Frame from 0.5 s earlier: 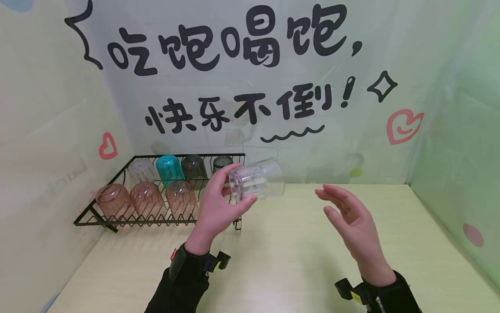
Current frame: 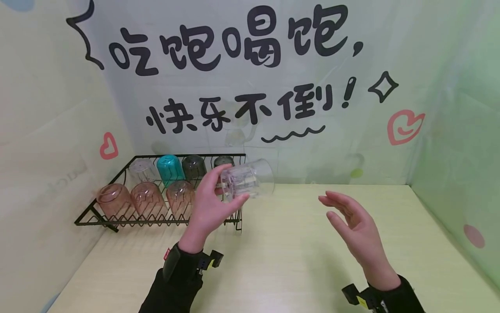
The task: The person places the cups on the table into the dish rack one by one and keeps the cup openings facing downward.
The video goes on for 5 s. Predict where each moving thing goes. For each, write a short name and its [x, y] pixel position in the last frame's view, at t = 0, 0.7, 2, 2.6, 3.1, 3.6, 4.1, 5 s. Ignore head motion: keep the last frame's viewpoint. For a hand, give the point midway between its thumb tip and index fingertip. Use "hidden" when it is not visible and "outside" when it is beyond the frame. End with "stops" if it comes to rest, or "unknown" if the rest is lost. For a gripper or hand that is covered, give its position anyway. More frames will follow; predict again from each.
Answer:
clear glass cup: [248, 181] [233, 178] [217, 179] [219, 184] [221, 188] [220, 194] [222, 196] [225, 194]
left hand: [238, 179] [225, 176] [212, 176] [214, 181] [218, 186] [220, 188] stops
right hand: [321, 202] [326, 205] [336, 211] [333, 217] [330, 222] stops

